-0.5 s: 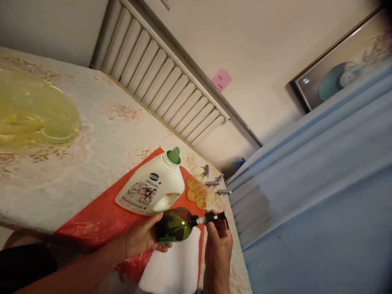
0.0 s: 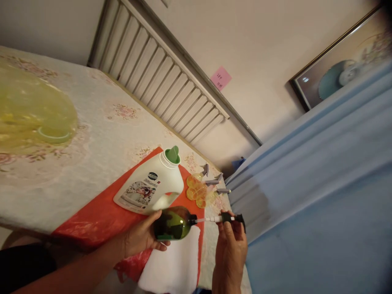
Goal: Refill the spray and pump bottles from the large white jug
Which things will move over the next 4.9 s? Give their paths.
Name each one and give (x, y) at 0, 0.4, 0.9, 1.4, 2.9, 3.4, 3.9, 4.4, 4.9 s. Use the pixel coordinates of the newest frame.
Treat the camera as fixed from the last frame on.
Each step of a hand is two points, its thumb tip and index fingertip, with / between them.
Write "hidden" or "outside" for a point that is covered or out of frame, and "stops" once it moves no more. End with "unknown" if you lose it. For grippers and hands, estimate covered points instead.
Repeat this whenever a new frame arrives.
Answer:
black pump head with white tube: (226, 218) (229, 218) (237, 221) (240, 221) (198, 206) (189, 207) stops
left hand: (163, 209)/(175, 220) (163, 209)/(176, 221) (163, 208)/(176, 220) (162, 208)/(176, 219) (159, 208)/(171, 221) (160, 208)/(172, 221) (161, 210)/(174, 220) (167, 243)/(172, 210) (161, 245)/(169, 209)
right hand: (228, 220)/(233, 214) (230, 221)/(234, 216) (238, 223)/(241, 219) (238, 223)/(243, 219) (197, 205)/(198, 204) (192, 210)/(193, 209) (188, 221)/(189, 212) (189, 222)/(189, 216) (175, 223)/(176, 216)

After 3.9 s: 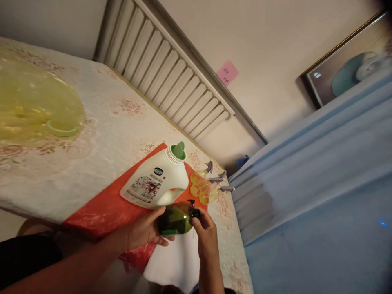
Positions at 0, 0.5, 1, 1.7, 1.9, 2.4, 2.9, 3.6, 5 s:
large white jug with green spout: (157, 180) (157, 180) (157, 180) (153, 175) (149, 166) (191, 144) (205, 186) (204, 207) (199, 209)
dark green bottle: (176, 219) (177, 223) (172, 221) (169, 224) (169, 224) (165, 212) (156, 195) (149, 186) (148, 187)
left hand: (165, 205)/(178, 215) (171, 237)/(176, 205) (166, 239)/(173, 204) (162, 243)/(172, 209) (162, 243)/(174, 211) (160, 227)/(168, 200) (155, 206)/(158, 184) (147, 198)/(150, 176) (147, 198)/(153, 176)
right hand: (192, 217)/(193, 208) (193, 218)/(193, 212) (179, 218)/(180, 212) (168, 184)/(169, 176) (168, 173)/(170, 167) (205, 150)/(210, 150) (219, 182)/(223, 182) (210, 196)/(206, 181) (204, 197)/(198, 182)

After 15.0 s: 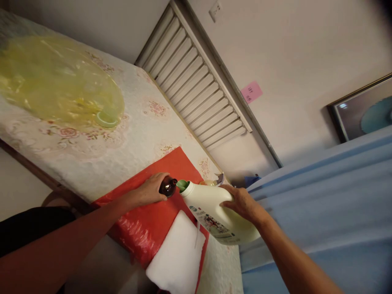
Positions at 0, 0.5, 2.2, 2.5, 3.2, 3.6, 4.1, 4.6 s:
large white jug with green spout: (216, 213) (216, 213) (209, 192) (196, 175) (184, 168) stops
dark green bottle: (167, 186) (168, 186) (169, 185) (175, 207) (174, 208) (172, 207) (175, 205) (176, 205)
left hand: (166, 195)/(172, 179) (166, 196)/(172, 178) (168, 193)/(171, 175) (175, 214)/(181, 193) (169, 217)/(180, 196) (168, 216)/(175, 191) (178, 214)/(177, 192) (180, 213)/(177, 192)
right hand: (223, 203)/(217, 189) (223, 203)/(217, 189) (223, 195)/(223, 192) (209, 182)/(209, 177) (202, 191)/(206, 183) (213, 238)/(213, 236) (206, 262)/(205, 260) (209, 266)/(208, 263)

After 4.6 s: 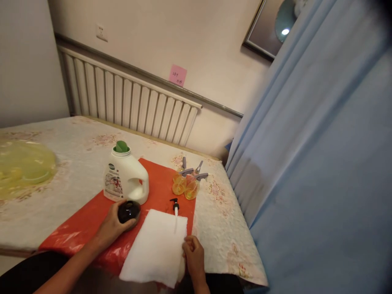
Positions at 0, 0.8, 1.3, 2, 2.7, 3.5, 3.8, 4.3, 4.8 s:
black pump head with white tube: (176, 206) (176, 206) (174, 204) (154, 183) (134, 193) (133, 202) stops
right hand: (185, 244)/(185, 241) (185, 221)/(187, 224) (170, 207)/(174, 208) (149, 185)/(150, 183) (128, 200)/(129, 197) (128, 210)/(127, 204) (124, 210)/(129, 206) (126, 209)/(128, 204) (127, 209)/(129, 203)

